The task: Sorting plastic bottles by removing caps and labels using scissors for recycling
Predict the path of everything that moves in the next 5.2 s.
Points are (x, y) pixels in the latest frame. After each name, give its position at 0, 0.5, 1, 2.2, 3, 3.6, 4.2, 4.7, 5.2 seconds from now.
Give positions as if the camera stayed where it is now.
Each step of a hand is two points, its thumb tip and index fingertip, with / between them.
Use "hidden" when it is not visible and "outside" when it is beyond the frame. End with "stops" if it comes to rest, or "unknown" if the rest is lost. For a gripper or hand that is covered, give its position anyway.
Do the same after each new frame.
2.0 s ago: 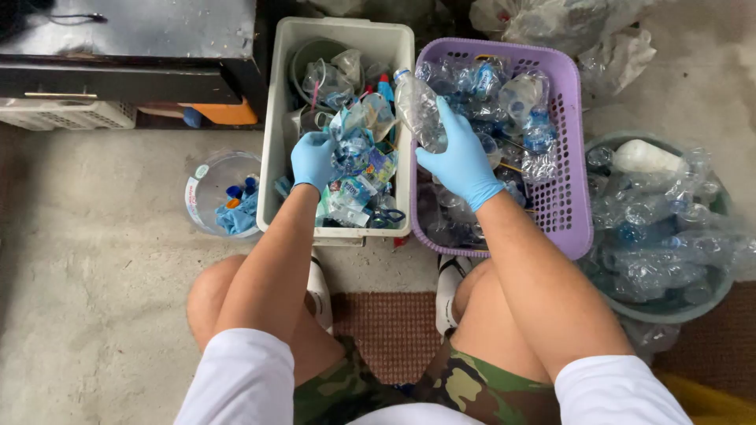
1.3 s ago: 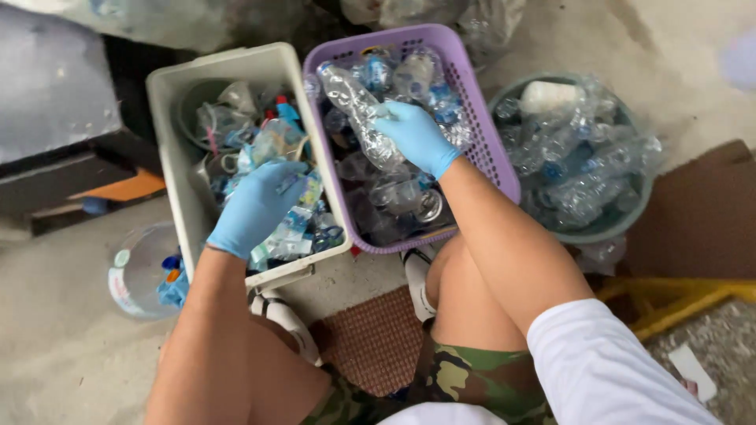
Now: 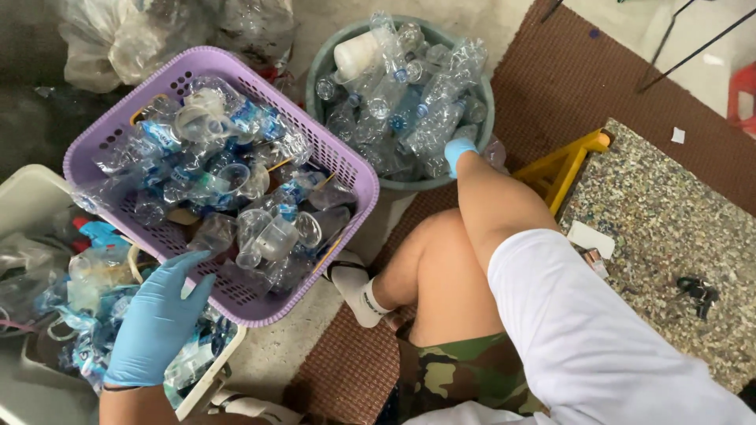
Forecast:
clear Aqua bottle with blue neck: (113, 187) (113, 187) (113, 187) (108, 176) outside outside outside outside outside
blue-handled scissors: (213, 334) (213, 334) (213, 334) (213, 334) (213, 334) (213, 334) (192, 342) (109, 338) (26, 399)
left hand: (210, 281)/(205, 252) (213, 282)/(207, 255) (158, 305)/(152, 283) (60, 367)/(37, 408) outside/(43, 372) outside outside outside outside
right hand: (451, 175)/(453, 161) (484, 109)/(494, 108) (275, 136)/(268, 123) (114, 215)/(91, 190) (42, 273)/(10, 223) (55, 424)/(12, 416) (196, 362)/(221, 338) (127, 337)/(121, 324) (108, 418)/(29, 388)

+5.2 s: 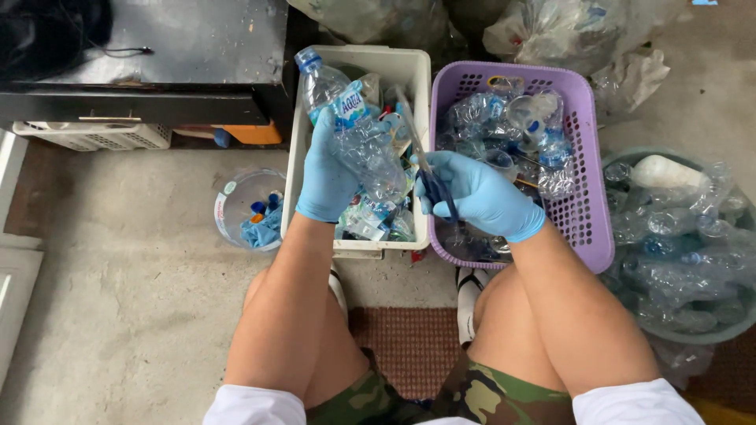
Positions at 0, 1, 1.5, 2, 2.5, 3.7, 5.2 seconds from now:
clear Aqua bottle with blue neck: (352, 128) (360, 128) (344, 120) (348, 132) (344, 132) (424, 138) (422, 144)
blue-handled scissors: (424, 165) (417, 180) (431, 163) (407, 206) (394, 223) (400, 229) (400, 229)
blue Aqua label: (344, 106) (354, 109) (334, 102) (332, 110) (329, 108) (425, 128) (400, 135)
left hand: (320, 103)/(366, 100) (343, 107)/(363, 98) (332, 100)/(342, 89) (335, 108)/(335, 89) (336, 110)/(335, 91) (419, 149)/(412, 137) (400, 139)/(398, 146)
right hand: (431, 214)/(420, 161) (421, 199)/(416, 184) (431, 177)/(423, 165) (408, 212)/(410, 209) (412, 226)/(409, 223) (427, 165)/(449, 113) (402, 175)/(417, 125)

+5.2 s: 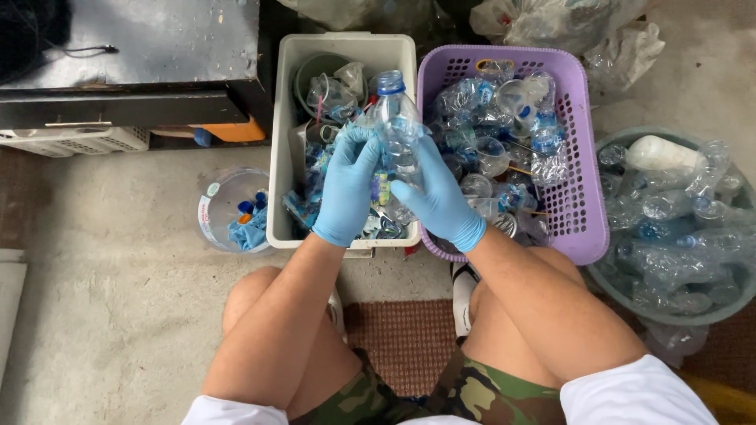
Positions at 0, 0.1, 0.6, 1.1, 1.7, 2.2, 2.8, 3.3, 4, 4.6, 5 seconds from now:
clear Aqua bottle with blue neck: (399, 142) (400, 141) (398, 128) (395, 126) (432, 115) (563, 92) (725, 199) (687, 219) (701, 220) (677, 225) (677, 225)
blue Aqua label: (376, 132) (377, 134) (375, 142) (376, 146) (346, 142) hidden hidden hidden hidden hidden hidden
left hand: (376, 137)/(374, 144) (380, 139)/(376, 144) (374, 136)/(362, 141) (365, 145)/(360, 143) (334, 145)/(328, 154) (391, 145)/(388, 146) (455, 167)/(456, 156) (467, 177)/(470, 165) (462, 180)/(465, 167) (426, 172)/(407, 169) (394, 168)/(390, 169)
right hand: (378, 176)/(393, 121) (385, 172)/(395, 125) (392, 164)/(424, 105) (396, 172)/(422, 100) (417, 158)/(457, 85) (544, 109)/(563, 90) (685, 208)/(698, 216) (637, 224)/(671, 220) (678, 211)/(700, 215) (544, 158)/(546, 140) (462, 145)/(473, 124)

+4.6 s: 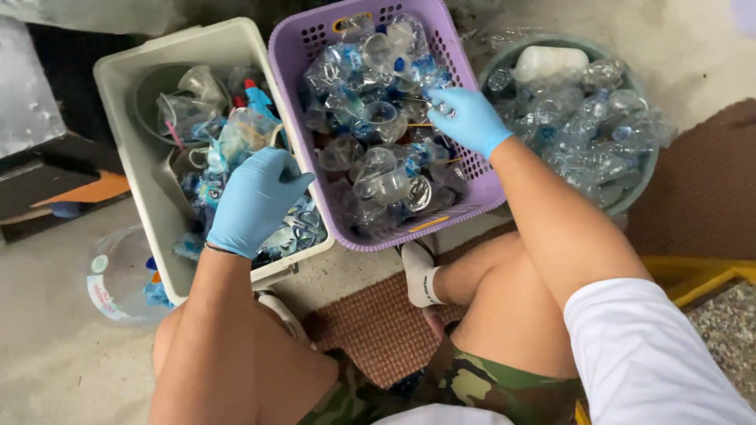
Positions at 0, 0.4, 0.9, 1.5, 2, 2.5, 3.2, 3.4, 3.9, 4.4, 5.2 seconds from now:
blue-handled scissors: (300, 230) (300, 230) (300, 230) (300, 230) (300, 230) (300, 230) (309, 213) (311, 210) (306, 198) (269, 170) (238, 231)
crumpled clear Aqua bottle: hidden (349, 108) (350, 100) (272, 130) (258, 196) (216, 197) (196, 221) (195, 223) (186, 210) (166, 183) (191, 198)
blue Aqua label: hidden hidden hidden hidden (244, 172) (189, 172) (179, 207) (180, 211) (168, 201) (136, 174) (165, 181)
left hand: (308, 177)/(286, 182) (269, 187)/(266, 189) (267, 195)/(259, 199) (173, 143)/(252, 159) (233, 160)/(242, 132) (185, 172)/(213, 144) (146, 221)/(218, 166) (143, 226)/(216, 162) (144, 234)/(167, 133) (139, 190)/(158, 129) (132, 183)/(165, 162)
right hand: (433, 111)/(429, 91) (353, 121)/(358, 94) (358, 106)/(364, 101) (274, 102)/(263, 97) (265, 191)/(244, 141) (280, 165)/(240, 143) (324, 185)/(321, 197) (331, 179)/(314, 192) (324, 224)/(327, 210) (283, 190)/(268, 162) (238, 266)/(227, 242)

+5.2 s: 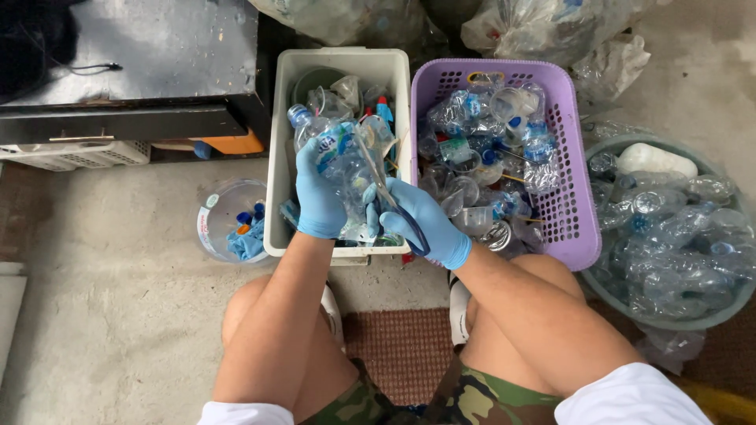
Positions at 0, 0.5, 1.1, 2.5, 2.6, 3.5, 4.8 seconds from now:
blue-handled scissors: (384, 194) (377, 202) (374, 206) (379, 233) (385, 240) stops
crumpled clear Aqua bottle: (339, 163) (327, 161) (323, 154) (318, 142) (326, 145) (386, 151) (377, 154)
blue Aqua label: (330, 143) (316, 139) (316, 138) (325, 132) (335, 134) (385, 138) (350, 148)
left hand: (313, 134)/(332, 129) (295, 128)/(313, 126) (281, 128)/(313, 117) (314, 124)/(319, 109) (324, 127)/(330, 109) (397, 160)/(356, 138) (338, 140)/(338, 150)
right hand: (367, 223)/(365, 202) (373, 231)/(362, 210) (374, 229)/(363, 212) (389, 229)/(390, 235) (380, 220)/(390, 221) (382, 169)/(393, 144) (385, 174)/(386, 140)

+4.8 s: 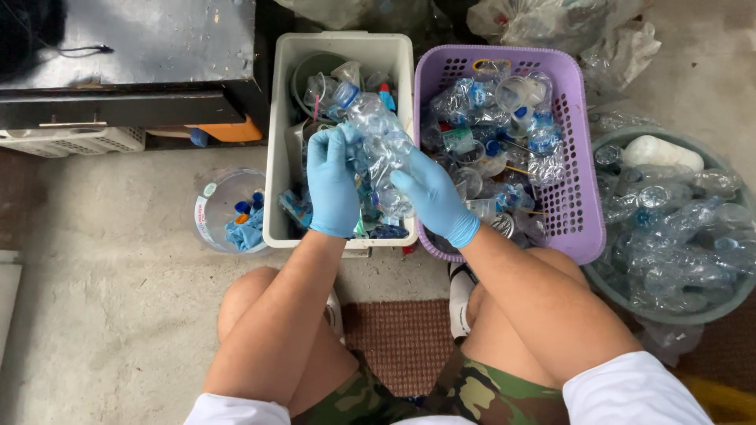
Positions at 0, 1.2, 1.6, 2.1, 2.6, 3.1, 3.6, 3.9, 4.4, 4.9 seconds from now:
crumpled clear Aqua bottle: (378, 148) (411, 113) (402, 118) (582, 92) (730, 233) (685, 239) (703, 257) stops
blue Aqua label: (350, 139) (323, 149) (329, 157) hidden hidden hidden hidden hidden hidden hidden
clear bottle with blue-white label: (510, 197) (510, 197) (510, 197) (510, 197) (510, 197) (510, 197) (510, 197) (510, 197) (512, 190) (506, 80)
left hand: (338, 132)/(337, 141) (324, 146)/(326, 139) (325, 153)/(323, 148) (390, 193)/(393, 169) (424, 201)/(422, 177) (425, 204)/(429, 179) (430, 209)/(432, 197) (412, 222)/(405, 214) (402, 221)/(396, 215) (404, 197)/(398, 186)
right hand: (386, 168)/(387, 132) (402, 154)/(419, 116) (399, 167)/(417, 122) (578, 120)/(587, 98) (722, 230)/(724, 233) (707, 244)/(709, 239) (599, 169)/(596, 157) (504, 196)/(508, 179) (474, 194)/(474, 171) (538, 82)/(566, 55)

